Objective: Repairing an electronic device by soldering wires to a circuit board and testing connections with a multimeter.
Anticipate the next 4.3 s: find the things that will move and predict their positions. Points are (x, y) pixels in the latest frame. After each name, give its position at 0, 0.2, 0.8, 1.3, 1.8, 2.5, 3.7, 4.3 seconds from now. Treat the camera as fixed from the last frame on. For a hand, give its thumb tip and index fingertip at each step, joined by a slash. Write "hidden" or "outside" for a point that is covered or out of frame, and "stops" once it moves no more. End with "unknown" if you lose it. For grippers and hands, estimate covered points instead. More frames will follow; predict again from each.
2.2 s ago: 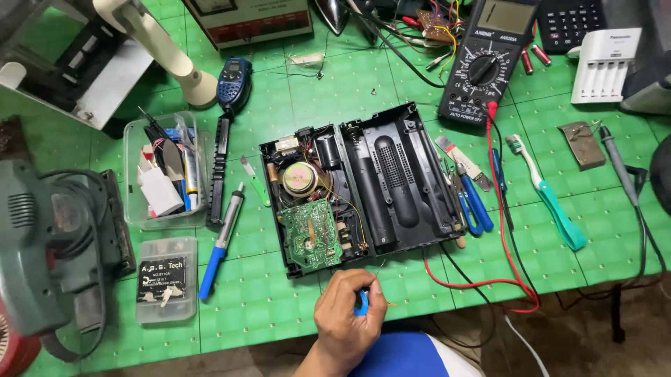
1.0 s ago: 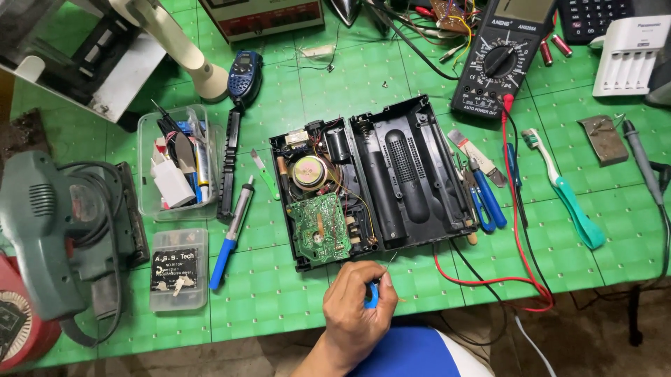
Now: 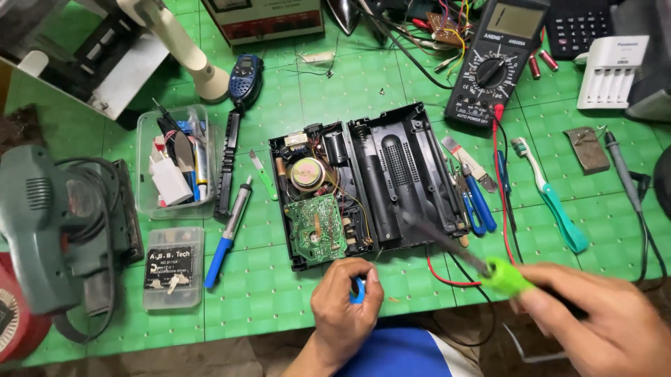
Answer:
blue solder wire spool: (359, 290) (350, 289) (384, 268) (370, 270) (347, 264) (354, 251) stops
green-handled soldering iron: (503, 275) (481, 257) (466, 263) (468, 265) (471, 266) (470, 269) stops
left hand: (371, 270)/(370, 272) (367, 267)/(367, 267) (396, 247)/(392, 254) (381, 251)/(378, 257) (360, 245)/(356, 251) (367, 240)/(361, 249) stops
right hand: (522, 288)/(504, 271) (502, 274)/(483, 276) (482, 276)/(466, 279) (486, 279)/(470, 280) (489, 284)/(477, 278) (488, 285)/(474, 276) stops

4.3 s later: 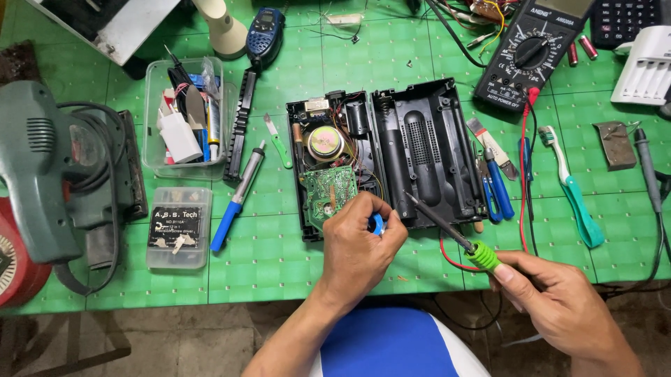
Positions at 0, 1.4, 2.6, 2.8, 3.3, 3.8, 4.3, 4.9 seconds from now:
blue solder wire spool: (376, 224) (379, 223) (379, 224) (379, 224) (380, 225) (379, 227) (267, 250) (276, 243)
green-handled soldering iron: (482, 256) (483, 256) (483, 256) (483, 256) (483, 257) (483, 257) (495, 240) (535, 192)
left hand: (391, 214)/(384, 225) (393, 214)/(386, 224) (392, 214)/(387, 224) (392, 215)/(387, 225) (393, 216)/(387, 226) (392, 215)/(386, 227) (266, 237)/(267, 239) (282, 232)/(269, 222)
right hand: (501, 273)/(484, 263) (502, 274)/(484, 259) (502, 274)/(483, 261) (501, 274)/(484, 261) (499, 274)/(491, 257) (498, 276)/(492, 258) (508, 259)/(495, 242) (541, 222)/(521, 203)

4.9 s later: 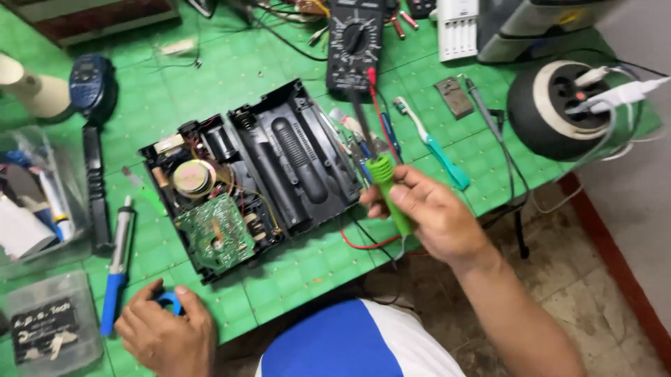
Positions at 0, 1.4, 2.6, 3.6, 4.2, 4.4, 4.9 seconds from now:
green-handled soldering iron: (381, 171) (383, 181) (386, 201) (368, 227) (367, 218) (363, 217) (355, 216)
left hand: (173, 290)/(154, 286) (391, 259)/(388, 259) (402, 256)/(389, 254) (375, 242)/(372, 231) (379, 244)/(388, 234) (376, 243)/(391, 229) (366, 244)/(384, 225)
right hand: (392, 196)/(376, 183) (383, 215)/(380, 196) (387, 212)/(368, 200) (368, 242)/(353, 215) (365, 232)/(368, 216) (360, 231)/(367, 215) (360, 228)/(367, 214)

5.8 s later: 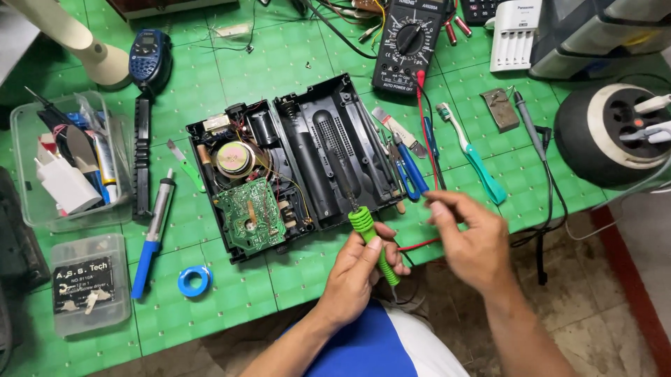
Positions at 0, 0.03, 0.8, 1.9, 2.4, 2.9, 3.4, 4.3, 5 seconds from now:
green-handled soldering iron: (362, 220) (361, 220) (369, 222) (373, 223) (372, 224) (361, 220) (355, 218) (367, 227) (417, 225)
blue-handled screwdriver: (412, 168) (412, 168) (410, 153) (421, 203) (422, 202) (468, 178) (461, 183) (459, 192) (459, 192)
left hand: (377, 242)/(392, 237) (376, 242)/(391, 237) (380, 237)/(392, 244) (383, 238)/(391, 248) (384, 238)/(390, 249) (371, 238)/(383, 242) (369, 234)/(380, 240) (385, 242)/(394, 235) (385, 283)/(374, 233)
right hand: (435, 207)/(427, 195) (442, 201)/(435, 189) (415, 159)/(421, 152) (423, 207)/(415, 197) (425, 206)/(419, 196) (469, 183)/(473, 174) (464, 188)/(473, 189) (446, 230)/(446, 228) (419, 261)/(413, 234)

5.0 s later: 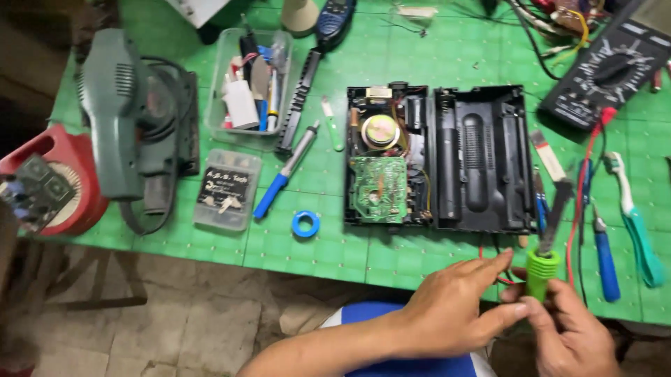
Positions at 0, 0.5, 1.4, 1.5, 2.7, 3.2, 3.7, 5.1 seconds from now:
green-handled soldering iron: (541, 266) (541, 253) hidden hidden hidden (513, 276) (509, 252) (505, 274)
left hand: (520, 309)/(513, 256) (325, 232)/(296, 208) (311, 223)/(293, 210) (313, 223)/(294, 210) (317, 220)/(299, 207) (330, 215)/(304, 198) (343, 242)/(308, 216) (499, 347)/(513, 262)
right hand: (529, 303)/(530, 273) (545, 275)/(536, 261) unknown

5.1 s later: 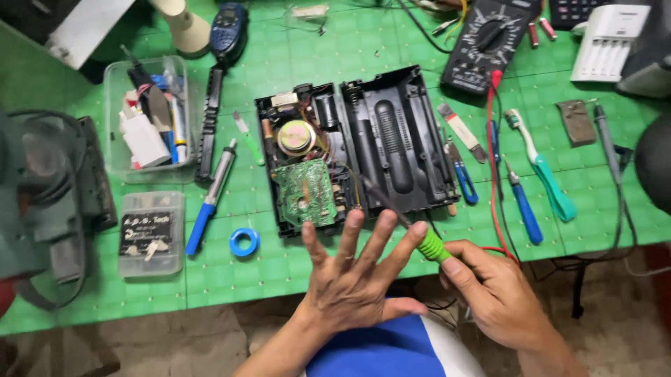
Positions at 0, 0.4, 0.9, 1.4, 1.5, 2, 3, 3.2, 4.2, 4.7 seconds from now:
green-handled soldering iron: (431, 245) (432, 248) (430, 248) (433, 246) (437, 238) (426, 225) (375, 227) (375, 227) (370, 228) (370, 226)
left hand: (431, 318)/(425, 234) (430, 326)/(424, 266) (430, 321)/(426, 237) (421, 327)/(410, 269) (406, 317)/(379, 269) (447, 246)/(452, 230) (396, 238)/(417, 235) (398, 238)/(417, 237) (391, 238)/(406, 234) (388, 235)/(407, 234)
right hand: (448, 262)/(436, 258) (449, 265)/(436, 264) (450, 267)/(437, 262) (450, 264)/(434, 259) (454, 259)/(440, 254) (440, 252)/(444, 229) outside unknown

